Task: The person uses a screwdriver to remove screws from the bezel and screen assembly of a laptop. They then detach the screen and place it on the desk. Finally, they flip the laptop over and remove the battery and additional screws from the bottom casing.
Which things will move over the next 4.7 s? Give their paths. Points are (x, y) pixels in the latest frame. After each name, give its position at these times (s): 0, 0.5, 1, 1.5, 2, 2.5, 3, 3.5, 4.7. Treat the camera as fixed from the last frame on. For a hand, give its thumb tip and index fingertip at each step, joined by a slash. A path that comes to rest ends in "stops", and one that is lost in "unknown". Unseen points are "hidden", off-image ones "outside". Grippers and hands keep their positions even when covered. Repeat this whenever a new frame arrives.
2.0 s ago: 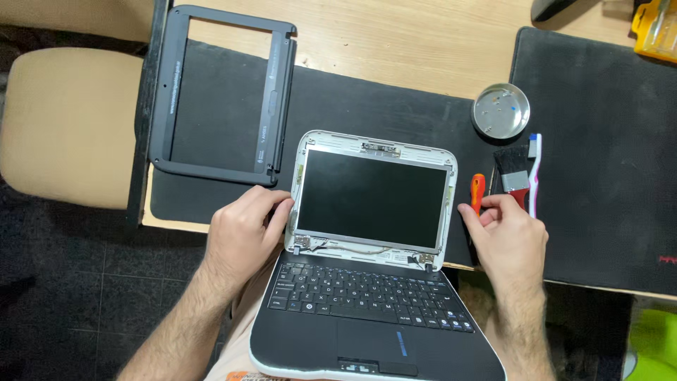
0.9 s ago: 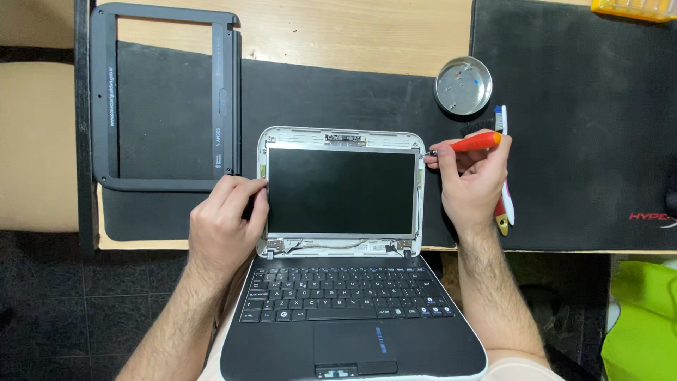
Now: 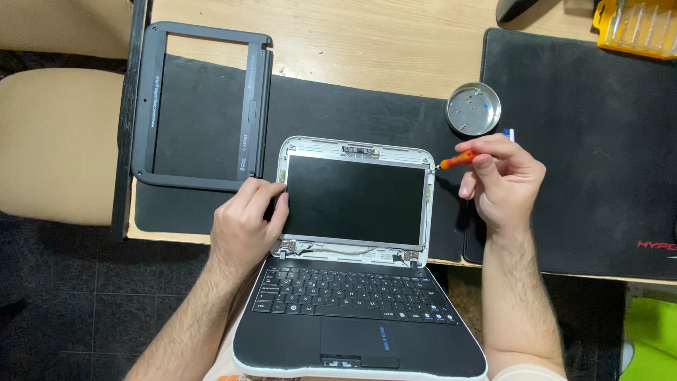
orange and red screwdriver: (457, 161) (462, 156) (463, 160) (466, 157) (461, 161) (461, 154) (473, 148) (529, 117) (303, 204)
left hand: (282, 193)/(285, 188) (282, 194)/(286, 189) (283, 195)/(286, 189) (282, 196)/(286, 188) (283, 197)/(286, 189) (284, 197)/(285, 189) (284, 196)/(285, 188) (282, 195)/(281, 190) (262, 194)/(276, 194)
right hand: (483, 152)/(476, 146) (491, 143)/(467, 134) (493, 146)/(471, 134) (495, 149)/(478, 129) (480, 156)/(476, 145) (499, 138)/(472, 132) (502, 136)/(483, 125) (491, 121)/(524, 103) (295, 219)/(291, 194)

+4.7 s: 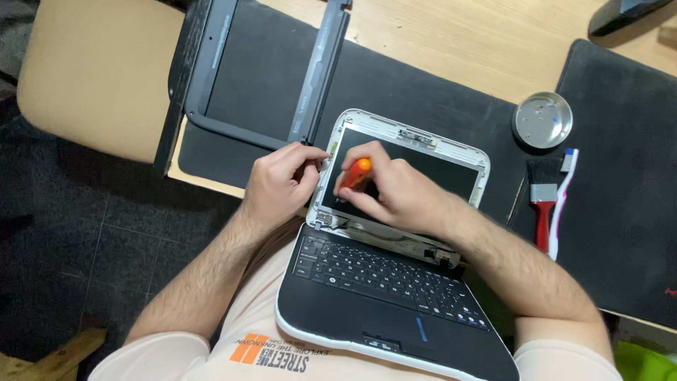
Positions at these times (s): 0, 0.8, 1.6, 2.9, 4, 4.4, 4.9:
orange and red screwdriver: (354, 177) (336, 186) hidden (319, 206) (320, 207) (322, 201) (323, 195)
left hand: (310, 159)/(325, 161) (307, 160)/(322, 166) (332, 189)/(318, 166) (322, 164)/(325, 162) stops
right hand: (342, 190)/(345, 164) (328, 198)/(331, 178) (314, 213)/(293, 209) (309, 223)/(304, 194) (314, 212)/(297, 198) (312, 214)/(300, 191) (311, 204)/(302, 191)

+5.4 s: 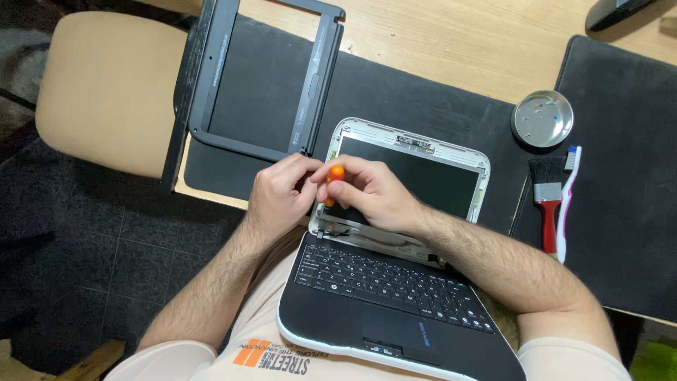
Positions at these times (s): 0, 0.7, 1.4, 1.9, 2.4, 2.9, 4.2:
orange and red screwdriver: (334, 181) (329, 187) (329, 191) (325, 203) (321, 199) (355, 186) (512, 116)
right hand: (327, 184)/(313, 178) (321, 193)/(308, 188) (320, 198)/(306, 183) (315, 216)/(310, 200) (319, 202)/(296, 191) (357, 184)/(340, 175) (482, 128)/(489, 114)

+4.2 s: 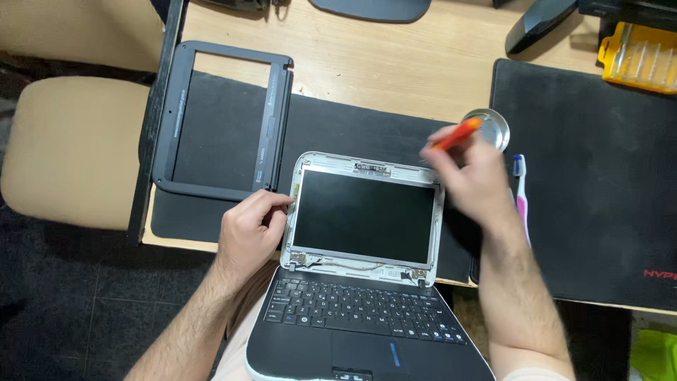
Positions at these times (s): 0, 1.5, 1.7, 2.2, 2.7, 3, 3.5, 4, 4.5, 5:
orange and red screwdriver: (453, 138) (296, 156) (298, 160) (304, 153) (306, 154) (309, 155) (301, 154) (304, 154) (308, 152) (320, 140)
left hand: (275, 205)/(293, 202) (287, 211)/(298, 202) stops
right hand: (429, 151)/(433, 138) (293, 167)/(282, 147) (297, 165)/(279, 149) (297, 156)/(294, 134) (298, 159)/(293, 147) (298, 160)/(300, 144) (304, 148)/(290, 144) (312, 140)/(293, 132) (301, 153)/(302, 141) (338, 124)/(312, 118)

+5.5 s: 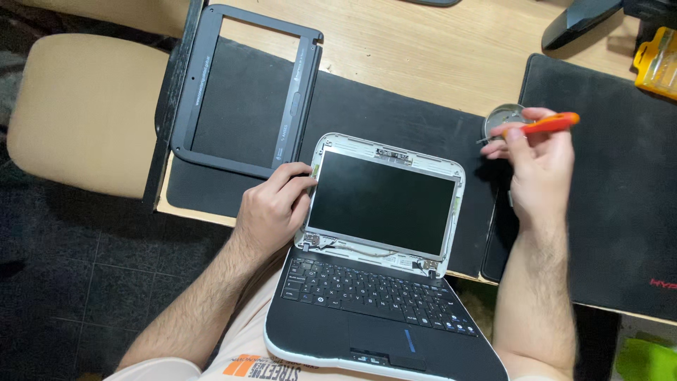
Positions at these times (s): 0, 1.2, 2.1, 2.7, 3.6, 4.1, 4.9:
orange and red screwdriver: (537, 127) (537, 153) (490, 260) (475, 264) (479, 267) (483, 262) (484, 256)
right hand: (513, 127)/(525, 116) (508, 149)/(523, 145) (462, 252)/(487, 248) (455, 264)/(483, 258) (491, 280)/(487, 265) (505, 263)/(475, 255) (526, 258)/(493, 241)

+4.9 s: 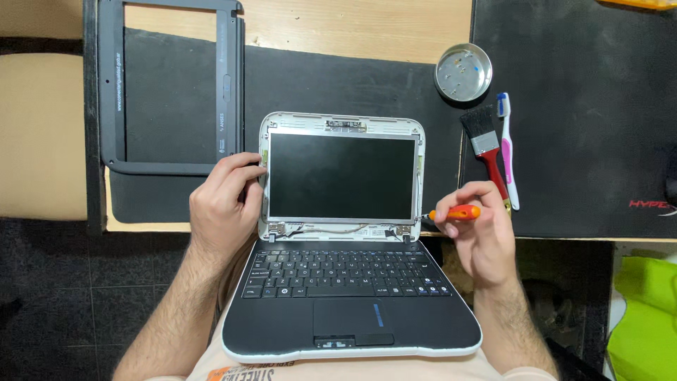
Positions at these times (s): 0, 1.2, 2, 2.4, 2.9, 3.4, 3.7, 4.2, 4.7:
orange and red screwdriver: (453, 214) (458, 206) (507, 79) (498, 120) (467, 145) (454, 145) (453, 143) (434, 148) (463, 149)
left hand: (247, 176)/(265, 176) (248, 176)/(264, 176) (246, 178)/(264, 174) (248, 178)/(265, 173) (266, 166)/(276, 139) (245, 156)/(248, 139) (244, 152)/(248, 138) (294, 147)/(284, 132) (306, 154)/(286, 130)
right hand: (491, 209)/(461, 196) (442, 203)/(446, 201) (479, 69)/(487, 69) (460, 112)/(465, 114) (457, 151)/(440, 169) (442, 144)/(431, 151) (439, 144)/(432, 152) (416, 143)/(414, 144) (420, 158)/(449, 159)

